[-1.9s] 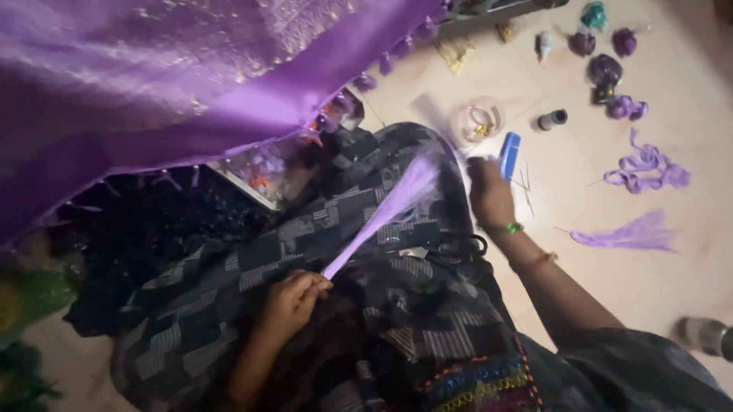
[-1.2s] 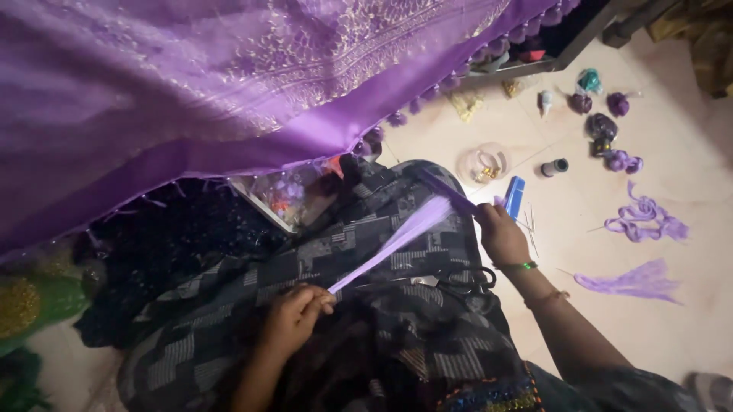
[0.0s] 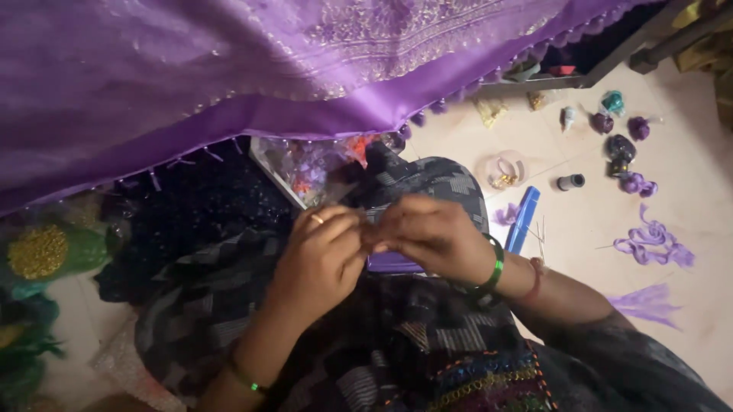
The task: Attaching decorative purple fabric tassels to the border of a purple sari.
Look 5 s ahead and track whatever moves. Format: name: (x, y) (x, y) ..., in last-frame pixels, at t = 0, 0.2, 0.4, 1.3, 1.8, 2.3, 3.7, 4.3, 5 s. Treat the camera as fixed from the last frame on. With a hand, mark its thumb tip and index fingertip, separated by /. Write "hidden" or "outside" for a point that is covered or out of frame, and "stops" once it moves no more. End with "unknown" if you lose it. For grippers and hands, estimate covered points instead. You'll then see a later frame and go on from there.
lilac tassel thread bundle: (369, 232) (405, 222) (470, 192) (480, 170) (475, 181) (401, 180) (409, 176) (405, 175) (400, 189)
purple embroidered sari: (281, 63) (281, 63) (281, 63) (278, 87) (285, 85) (293, 89) (289, 89) (290, 89) (287, 80)
left hand: (363, 247)/(361, 237) (388, 241)/(395, 229) (366, 242)/(371, 236) (335, 146)/(360, 160) (383, 159)/(384, 152) (385, 180)/(385, 185) (386, 165)/(383, 162) (389, 178)/(389, 174) (388, 182)/(385, 179)
right hand: (385, 252)/(371, 235) (445, 207)/(433, 203) (654, 124)/(631, 101) (554, 134)/(552, 134) (521, 153)/(517, 148) (420, 177)/(406, 165) (421, 161)/(410, 152) (413, 166)/(402, 156) (416, 177)/(411, 166)

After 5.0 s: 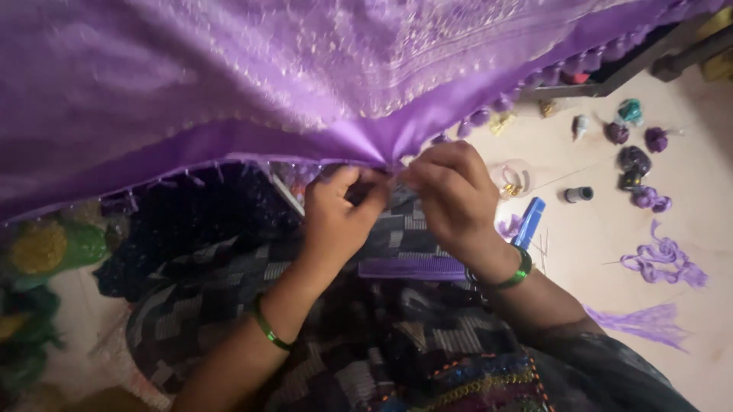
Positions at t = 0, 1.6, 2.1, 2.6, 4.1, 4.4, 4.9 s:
lilac tassel thread bundle: (400, 189) (391, 208) (487, 130) (508, 182) (405, 186) (410, 185) (390, 175)
purple embroidered sari: (292, 80) (301, 79) (293, 85) (301, 85) (304, 72) (310, 79) (311, 79)
left hand: (388, 183)/(386, 179) (402, 172)/(408, 181) (390, 174)/(401, 173) (380, 172)/(383, 160) (390, 156)/(398, 151) (380, 173)/(392, 158) (388, 170)/(402, 175)

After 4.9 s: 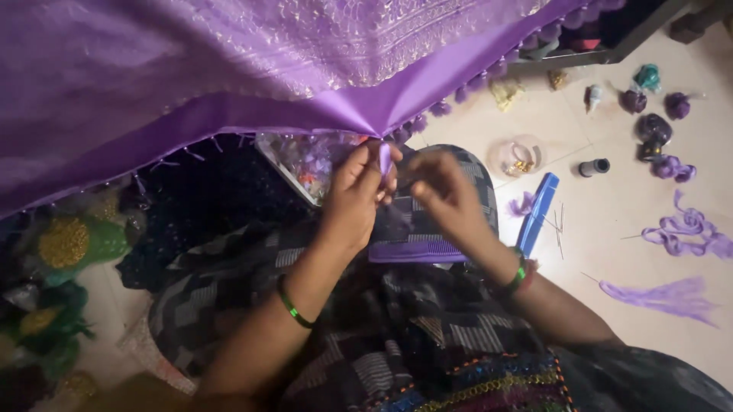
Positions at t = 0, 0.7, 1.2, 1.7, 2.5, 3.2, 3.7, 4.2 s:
purple comb: (419, 251) (419, 251) (403, 249) (455, 180) (454, 169) (424, 142) (392, 239) (395, 249)
lilac tassel thread bundle: (385, 160) (410, 140) (373, 161) (375, 169) (372, 171) (367, 150) (370, 158) (374, 161)
purple embroidered sari: (298, 63) (307, 95) (299, 85) (278, 76) (269, 75) (261, 65) (268, 63) (270, 58)
left hand: (383, 155)/(397, 160) (389, 141)/(401, 140) (376, 132)/(387, 140) (379, 138)/(386, 142) (375, 139)/(382, 143) (373, 137)/(375, 137) (376, 139)/(392, 143) (380, 186)/(376, 174)
right hand: (412, 183)/(412, 169) (409, 154)/(405, 149) (439, 249)/(421, 236) (431, 178)/(417, 182) (424, 174)/(413, 178) (420, 153)/(396, 146) (425, 235)/(398, 226) (385, 149)/(377, 157)

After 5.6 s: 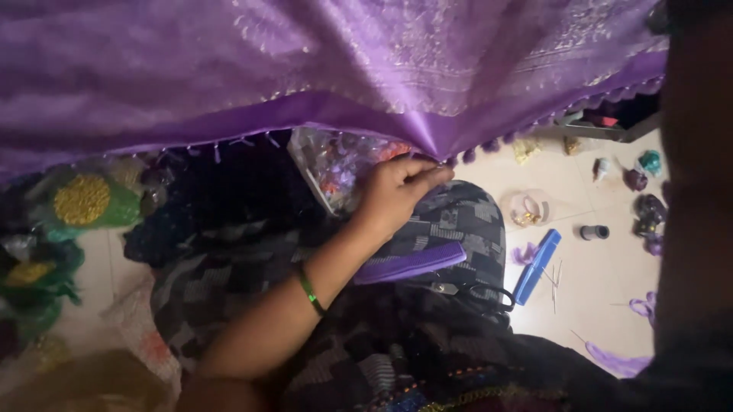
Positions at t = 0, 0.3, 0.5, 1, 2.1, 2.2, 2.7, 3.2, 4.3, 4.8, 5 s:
lilac tassel thread bundle: (439, 174) (442, 178) (449, 177) (440, 177) (438, 173) (441, 171) (439, 173) (442, 190) (412, 170) (433, 183) (434, 181)
purple embroidered sari: (332, 69) (361, 54) (366, 46) (365, 61) (359, 81) (363, 78) (374, 63) (371, 73) (358, 58) (372, 66) (374, 64)
left hand: (449, 176)/(449, 170) (449, 175)/(451, 173) (451, 180)/(455, 182) (436, 168)/(446, 170) (439, 165)/(451, 166) (439, 165)/(452, 166) (442, 171)/(446, 173) (446, 183)/(450, 184) (430, 165)/(427, 161) (426, 181)/(430, 174) (428, 180)/(432, 174)

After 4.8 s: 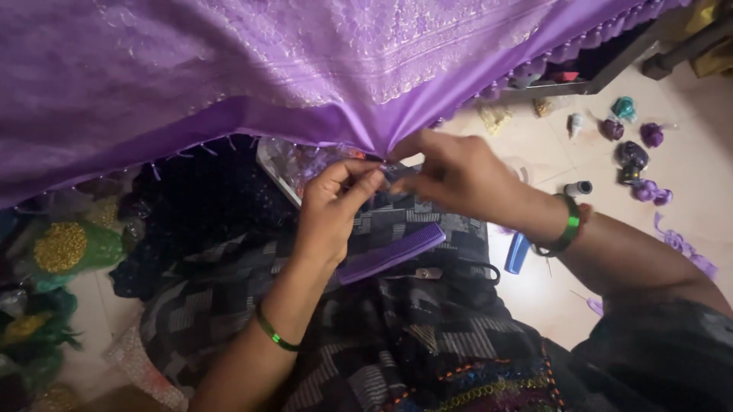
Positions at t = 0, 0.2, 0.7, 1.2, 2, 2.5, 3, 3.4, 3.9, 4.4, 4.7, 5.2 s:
lilac tassel thread bundle: (384, 177) (384, 176) (383, 174) (379, 172) (373, 170) (364, 190) (371, 157) (384, 163) (385, 163) (381, 161) (377, 168) (381, 163)
left hand: (378, 176)/(381, 169) (379, 175)/(382, 168) (376, 172)/(374, 163) (373, 161)/(371, 153) (370, 167)/(364, 157) (367, 174)/(370, 162) (370, 162)/(368, 152) (380, 168)/(378, 162) (389, 168)/(381, 162) (387, 167)/(378, 167) (367, 157)/(359, 153) (390, 177)/(387, 173)
right hand: (403, 181)/(397, 156) (406, 173)/(397, 161) (423, 189)/(394, 177) (381, 144)/(366, 128) (409, 208)/(388, 201) (377, 190)/(350, 171) (355, 133)/(335, 108) (386, 145)/(394, 128) (400, 154)/(394, 155) (393, 155)/(389, 155) (391, 155)/(391, 155) (395, 161)/(405, 157)

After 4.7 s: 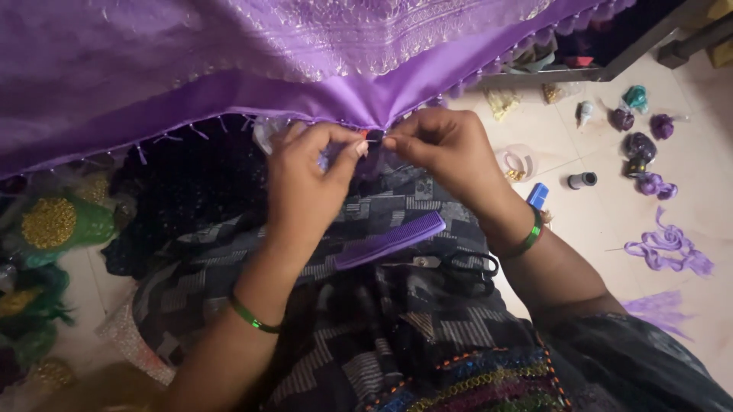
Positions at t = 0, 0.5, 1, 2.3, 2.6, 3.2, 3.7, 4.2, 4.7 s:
lilac tassel thread bundle: (376, 158) (380, 153) (385, 152) (391, 153) (389, 147) (386, 158) (388, 150) (384, 152) (366, 146)
left hand: (366, 147)/(357, 142) (389, 168)/(386, 163) (390, 169)/(386, 163) (397, 178)/(392, 172) (389, 170)/(389, 156) (378, 147)/(372, 147) (382, 159)/(378, 160) (385, 160)/(384, 154) (365, 155)/(356, 152)
right hand: (391, 144)/(391, 144) (394, 151)/(405, 147) (421, 150)/(408, 136) (405, 134)/(412, 128) (402, 163)/(401, 160) (424, 160)/(401, 148) (417, 163)/(407, 152) (401, 155)/(393, 134) (388, 151)/(371, 135)

